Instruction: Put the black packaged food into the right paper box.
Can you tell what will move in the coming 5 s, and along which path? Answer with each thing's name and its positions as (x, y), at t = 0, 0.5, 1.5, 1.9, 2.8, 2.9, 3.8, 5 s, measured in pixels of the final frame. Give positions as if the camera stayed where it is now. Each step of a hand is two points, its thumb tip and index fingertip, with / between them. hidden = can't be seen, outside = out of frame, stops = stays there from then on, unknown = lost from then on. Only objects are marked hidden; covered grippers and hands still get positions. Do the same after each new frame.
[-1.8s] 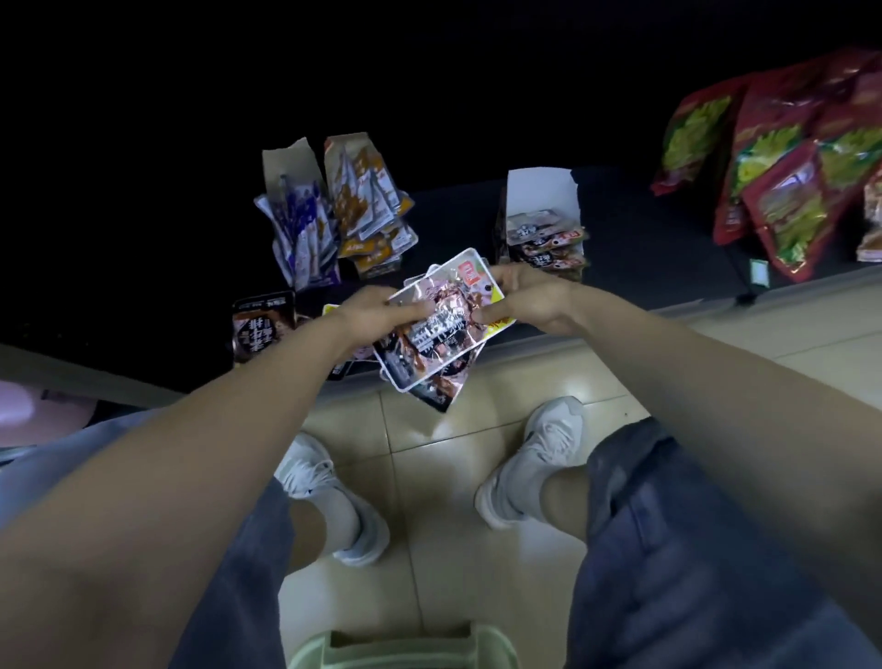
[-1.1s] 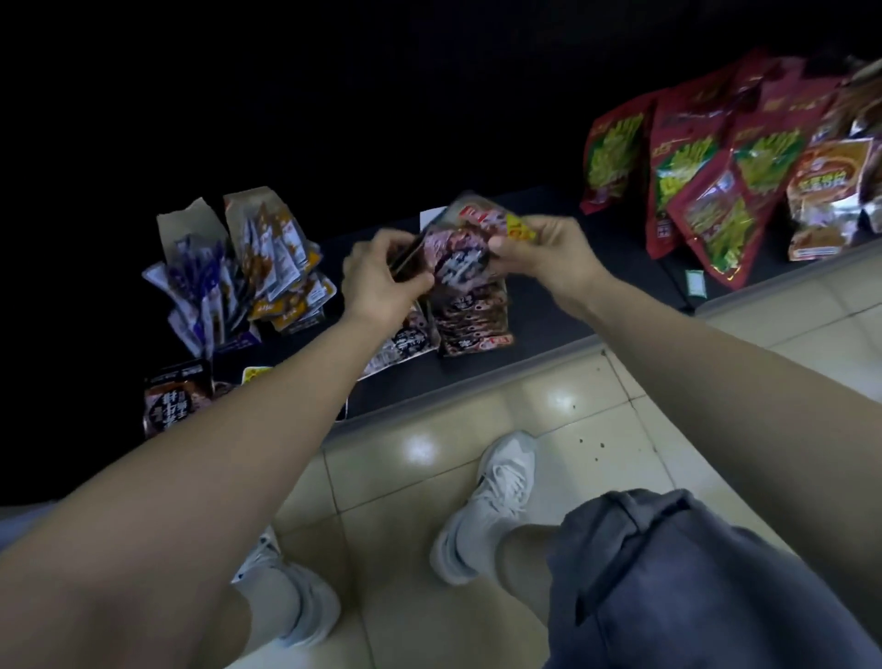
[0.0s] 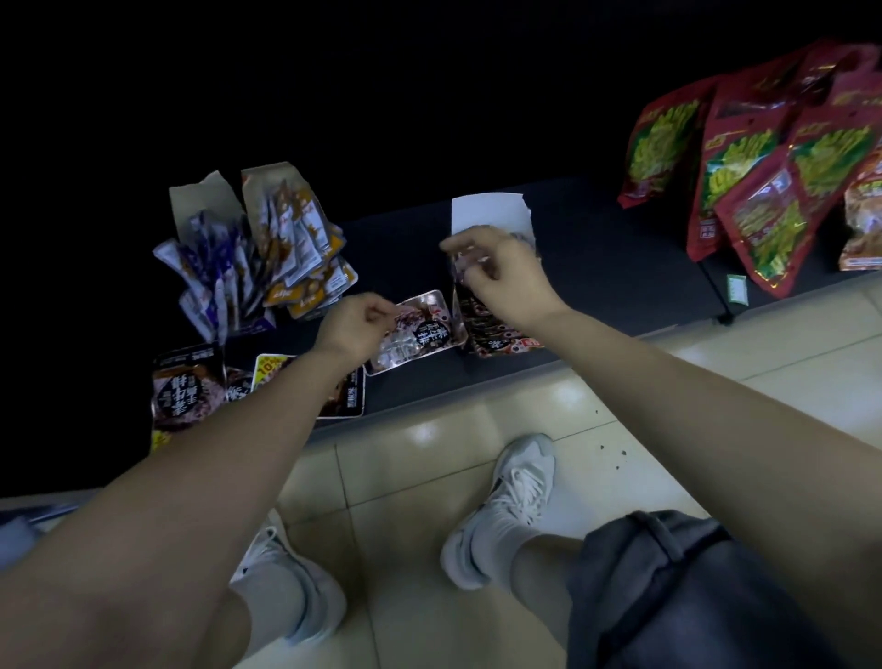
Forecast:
black snack packet: (186, 395) (186, 395) (190, 387) (211, 378) (230, 448) (238, 428) (489, 222) hidden
black snack packet: (310, 386) (310, 386) (311, 393) (315, 364) (258, 420) (282, 422) (498, 237) hidden
left hand: (388, 320)/(400, 317) (304, 393)/(251, 377) (233, 412)/(206, 405) (233, 412)/(190, 409) (206, 391)/(212, 358) (222, 372)/(228, 342) (457, 262)/(439, 221) (361, 348)/(374, 347)
right hand: (475, 268)/(448, 247) (403, 376)/(402, 336) (344, 402)/(326, 343) (339, 361)/(358, 328) (281, 394)/(292, 352) (299, 399)/(305, 356) (514, 262)/(519, 251) (406, 302)/(390, 296)

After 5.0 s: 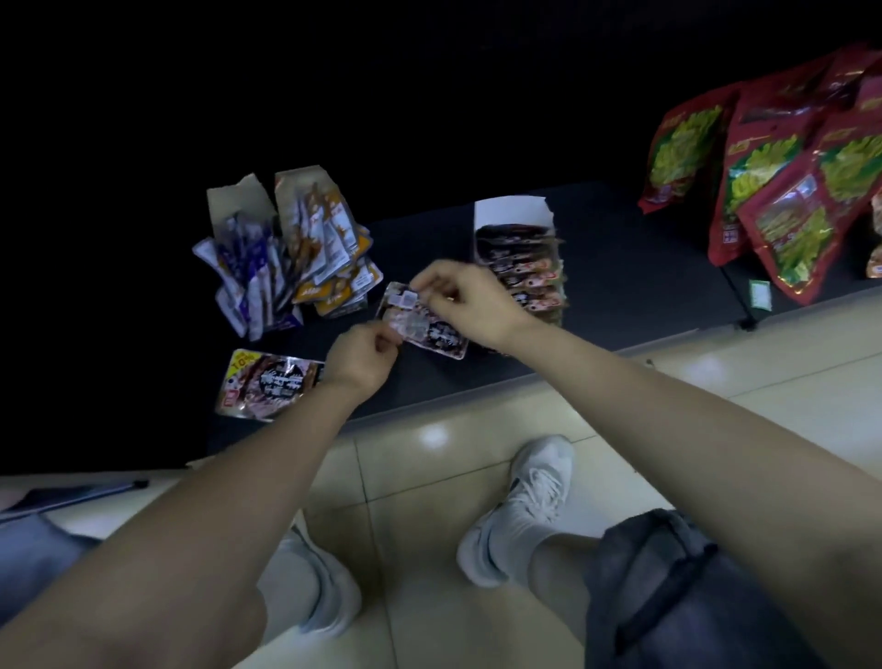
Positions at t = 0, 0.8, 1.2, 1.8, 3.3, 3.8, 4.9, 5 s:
black snack packet: (425, 321) (403, 338) (398, 339) (383, 335) (572, 151) (518, 222) hidden hidden
black snack packet: (273, 386) (288, 381) (285, 372) (284, 394) (587, 148) (533, 217) hidden hidden
paper box of black snack packets: (518, 262) (518, 262) (518, 262) (518, 262) (518, 262) (518, 262) (515, 289) (518, 284)
left hand: (388, 344)/(400, 343) (295, 400)/(232, 384) (281, 372)/(267, 353) (278, 354)/(277, 338) (497, 238)/(480, 200) (502, 247)/(482, 202) (493, 261)/(469, 236) (493, 254)/(462, 218)
right hand: (434, 300)/(418, 293) (405, 361)/(434, 302) (408, 324)/(416, 308) (395, 318)/(402, 317) (594, 175)/(586, 173) (545, 219)/(540, 204) (536, 296)/(554, 257) (538, 283)/(561, 227)

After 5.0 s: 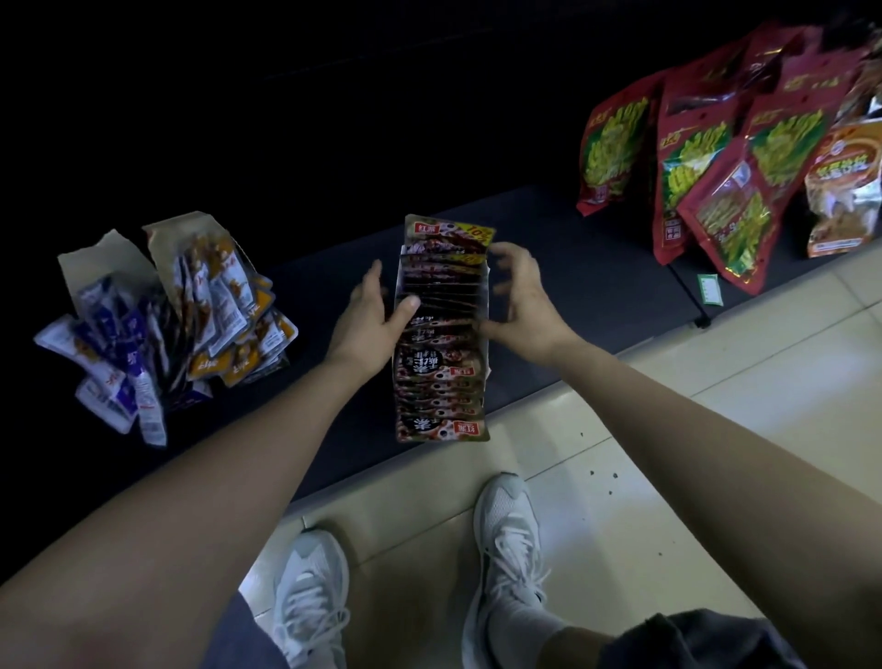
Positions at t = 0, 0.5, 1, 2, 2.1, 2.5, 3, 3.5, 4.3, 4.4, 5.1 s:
left hand: (414, 296)/(375, 256) (423, 268)/(406, 245) (423, 281)/(396, 247) (426, 275)/(416, 242) (425, 279)/(418, 238) (423, 281)/(433, 237) (424, 270)/(430, 255) (426, 278)/(411, 248) (425, 288)/(418, 293) (421, 270)/(416, 273) (424, 299)/(423, 235)
right hand: (471, 323)/(487, 255) (475, 267)/(466, 260) (473, 263)/(463, 256) (471, 264)/(487, 209) (477, 240)/(473, 219) (475, 254)/(465, 247) (461, 277)/(463, 260) (460, 259)/(466, 257) (457, 308)/(461, 307) (460, 288)/(466, 287) (458, 283)/(445, 239)

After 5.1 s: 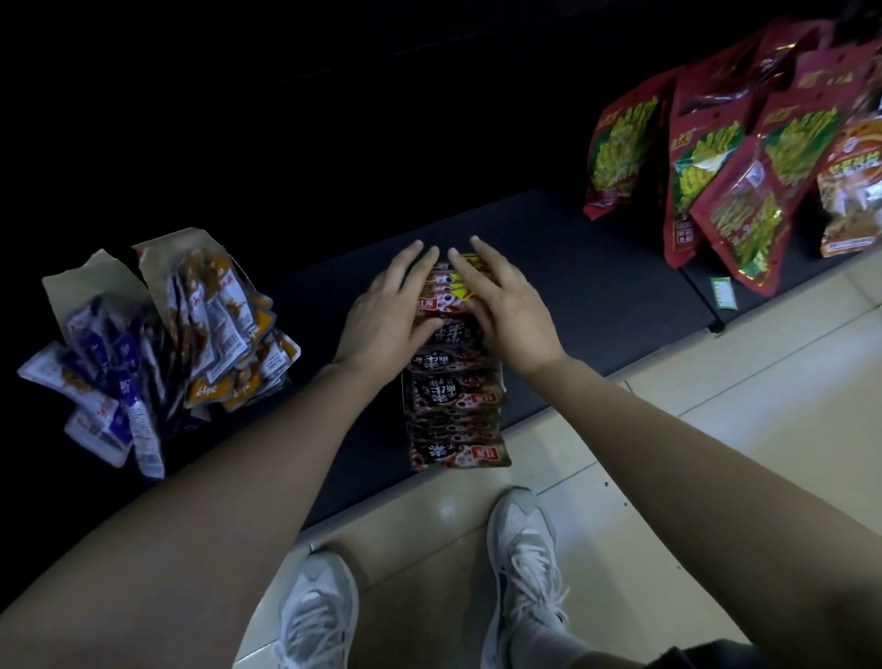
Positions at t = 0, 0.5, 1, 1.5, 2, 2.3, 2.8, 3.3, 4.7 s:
left hand: (434, 314)/(431, 247) (428, 303)/(434, 259) (430, 313)/(428, 269) (432, 309)/(428, 286) (424, 305)/(428, 303) (436, 322)/(425, 304) (421, 322)/(425, 316) (426, 364)/(441, 322) (422, 342)/(435, 333)
right hand: (469, 296)/(455, 250) (474, 367)/(478, 356) (469, 295)/(491, 312) (463, 308)/(483, 312) (470, 350)/(484, 351) (458, 321)/(474, 318) (470, 348)/(462, 319) (477, 398)/(475, 376) (474, 395)/(488, 375)

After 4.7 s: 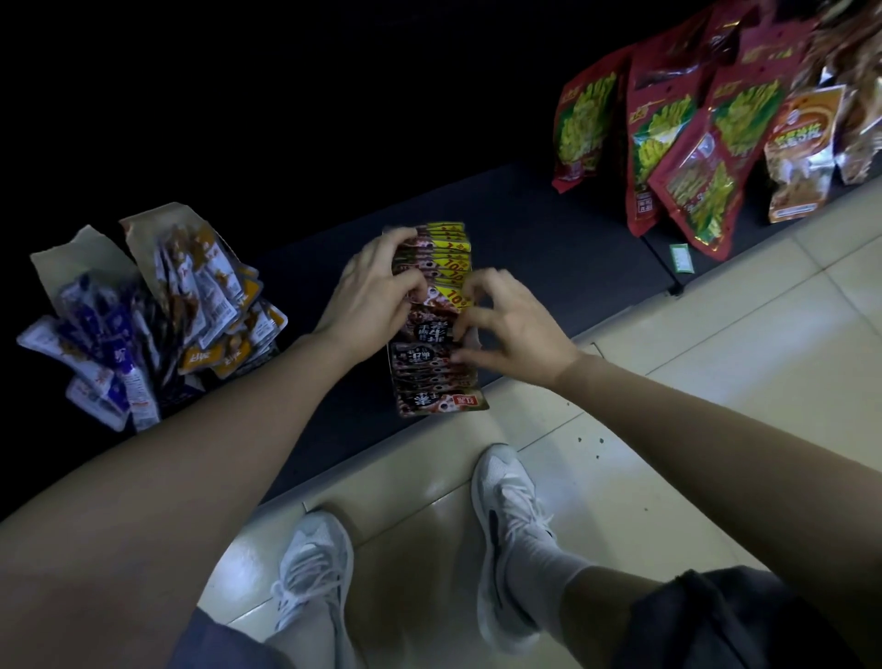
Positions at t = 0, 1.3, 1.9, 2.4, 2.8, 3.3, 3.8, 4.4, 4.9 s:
paper box of black snack packets: (433, 319) (433, 319) (433, 319) (433, 319) (433, 319) (433, 319) (426, 305) (431, 304) (365, 244)
left hand: (402, 305)/(414, 295) (408, 320)/(410, 284) (427, 290)/(413, 272) (426, 339)/(385, 242) (428, 338)/(382, 235) (423, 343)/(370, 253) (423, 322)/(363, 267) (425, 344)/(407, 331) (365, 312)/(347, 287)
right hand: (451, 349)/(463, 332) (460, 311)/(450, 285) (451, 316)/(459, 295) (437, 323)/(449, 249) (444, 313)/(445, 244) (448, 302)/(477, 234) (446, 335)/(473, 268) (474, 364)/(465, 346) (420, 294)/(419, 280)

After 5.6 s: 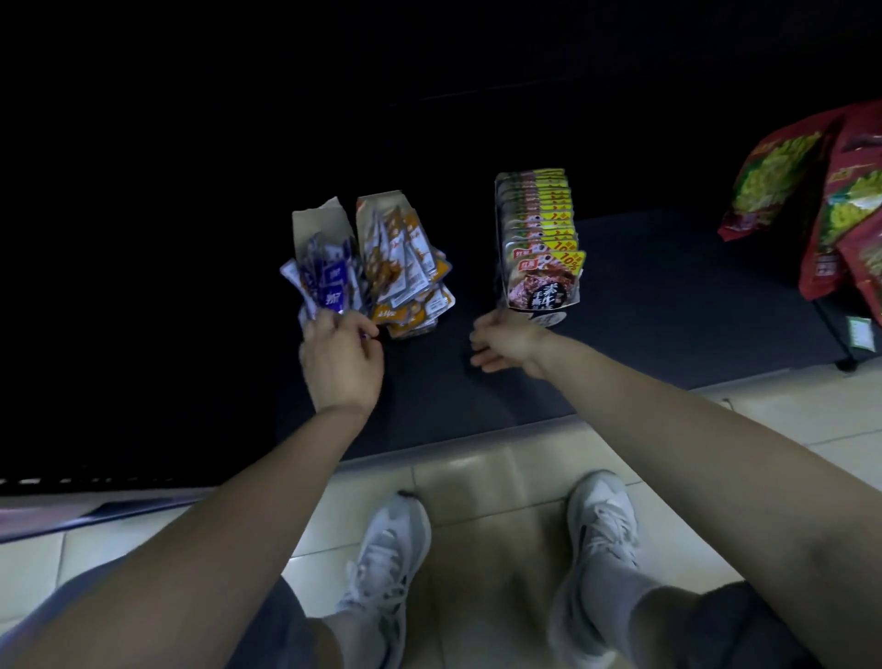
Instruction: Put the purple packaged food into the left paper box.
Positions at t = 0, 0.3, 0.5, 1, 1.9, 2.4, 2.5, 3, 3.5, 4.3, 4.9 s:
paper box of purple snack packets: (327, 265) (327, 265) (329, 273) (328, 273) (325, 282) (337, 348) (344, 358) (345, 368) (318, 386) stops
purple and white snack sachet: (332, 292) (332, 292) (332, 292) (332, 292) (337, 328) (362, 395) (376, 407) (421, 399) (409, 331) (359, 379) (374, 382)
purple and white snack sachet: hidden (336, 273) (336, 273) (336, 273) (341, 275) (352, 334) (362, 344) (389, 366) (371, 370) (334, 379) (339, 374)
left hand: (363, 339)/(371, 332) (355, 354)/(313, 297) (363, 346)/(318, 302) (355, 346)/(319, 301) (313, 326)/(321, 314) (347, 399)/(346, 387) (365, 412)/(361, 400) (367, 408)/(353, 394) (350, 337)/(353, 355) (338, 370)/(344, 358) (310, 357)/(327, 342)
right hand: (472, 333)/(472, 328) (431, 327)/(444, 310) (430, 319)/(440, 313) (436, 308)/(440, 307) (347, 366)/(359, 327) (379, 401)/(378, 384) (389, 407)/(388, 392) (439, 407)/(445, 370) (429, 333)/(450, 329) (381, 362)/(409, 315) (394, 351)/(405, 344)

